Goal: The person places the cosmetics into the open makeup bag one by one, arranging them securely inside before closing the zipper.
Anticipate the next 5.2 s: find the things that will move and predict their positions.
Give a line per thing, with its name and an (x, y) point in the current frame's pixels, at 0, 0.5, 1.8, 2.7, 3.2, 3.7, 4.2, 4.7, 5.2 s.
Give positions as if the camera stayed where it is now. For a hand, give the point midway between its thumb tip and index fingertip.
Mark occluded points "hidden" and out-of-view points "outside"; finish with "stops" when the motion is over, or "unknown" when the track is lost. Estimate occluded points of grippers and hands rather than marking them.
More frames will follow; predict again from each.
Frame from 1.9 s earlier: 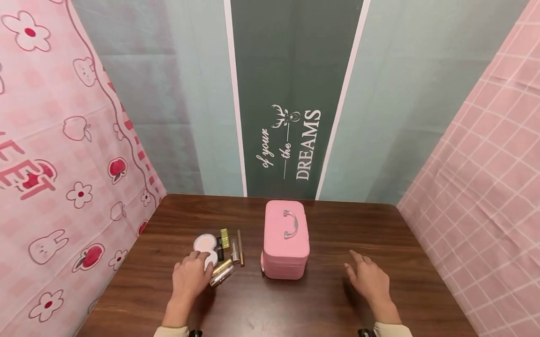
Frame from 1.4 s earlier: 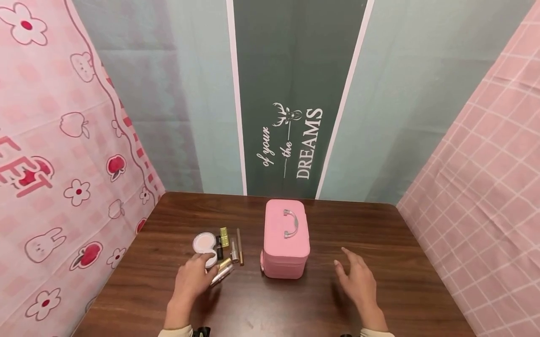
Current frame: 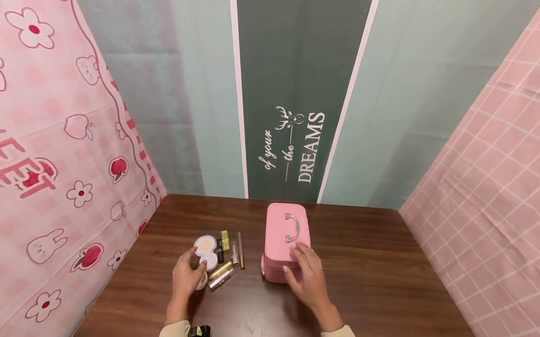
round pale pink powder compact: (205, 245) (205, 245) (205, 245) (205, 244) (205, 245) (203, 243) (206, 240) (209, 241) (216, 243)
left hand: (203, 258) (200, 252) (207, 250) (206, 251) (207, 252) (204, 251) (207, 246) (212, 246) (219, 248)
right hand: (295, 261) (282, 254) (280, 253) (283, 252) (286, 251) (292, 250) (303, 251) (321, 248) (329, 250)

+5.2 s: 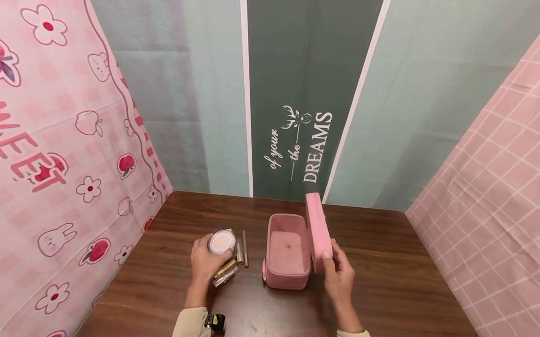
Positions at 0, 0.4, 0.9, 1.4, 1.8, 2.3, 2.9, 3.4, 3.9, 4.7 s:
round pale pink powder compact: (222, 242) (225, 240) (236, 238) (244, 235) (254, 233) (266, 236) (274, 230) (279, 228) (289, 228) (296, 232)
left hand: (224, 246) (229, 243) (241, 241) (248, 238) (258, 238) (271, 240) (280, 235) (285, 233) (294, 235) (302, 236)
right hand: (335, 251) (342, 250) (353, 250) (355, 250) (362, 255) (365, 258) stops

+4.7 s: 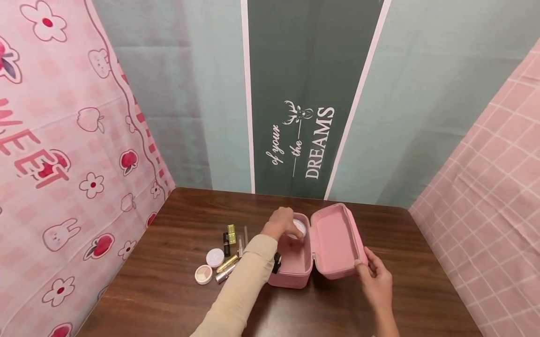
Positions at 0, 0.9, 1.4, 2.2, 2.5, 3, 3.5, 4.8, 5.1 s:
round pale pink powder compact: (297, 228) (296, 232) (292, 241) stops
left hand: (304, 233) (304, 236) (301, 238) (299, 237) (297, 240) (290, 242) (281, 244) (257, 257) (250, 261)

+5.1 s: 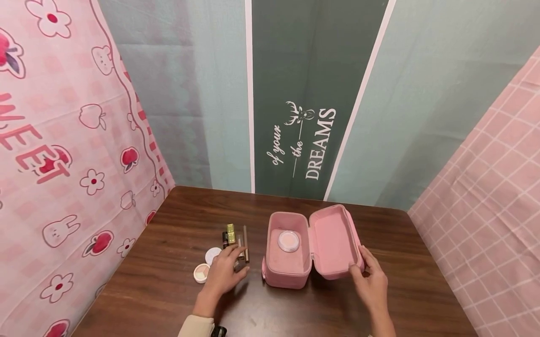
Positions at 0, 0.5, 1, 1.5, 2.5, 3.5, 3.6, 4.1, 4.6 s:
round jar with lavender-white lid: (213, 256) (213, 256) (213, 256) (214, 256) (212, 249) (236, 243) (239, 242) (250, 240) (260, 238)
left hand: (250, 261) (236, 260) (222, 258) (218, 258) (216, 253) (241, 246) (244, 245) (256, 244) (267, 242)

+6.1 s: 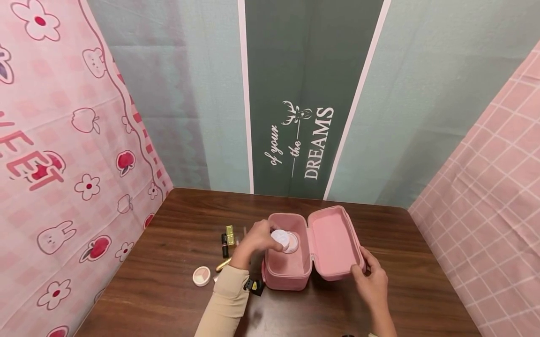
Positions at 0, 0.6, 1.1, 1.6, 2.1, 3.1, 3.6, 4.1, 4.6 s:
round jar with lavender-white lid: (280, 239) (288, 237) (294, 238) (294, 242) (293, 262) stops
left hand: (286, 245) (293, 243) (300, 242) (297, 246) (300, 256) (295, 248) (289, 249) (282, 254) (269, 261)

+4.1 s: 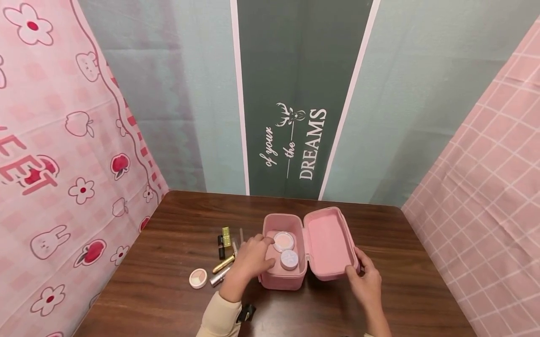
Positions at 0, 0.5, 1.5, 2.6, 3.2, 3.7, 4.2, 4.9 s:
small cream concealer pot: (197, 278) (197, 278) (197, 278) (197, 278) (197, 278) (197, 277) (198, 277) (199, 266)
left hand: (278, 253) (265, 261) (242, 268) (218, 275) (209, 278) (204, 280) (204, 281) (204, 269)

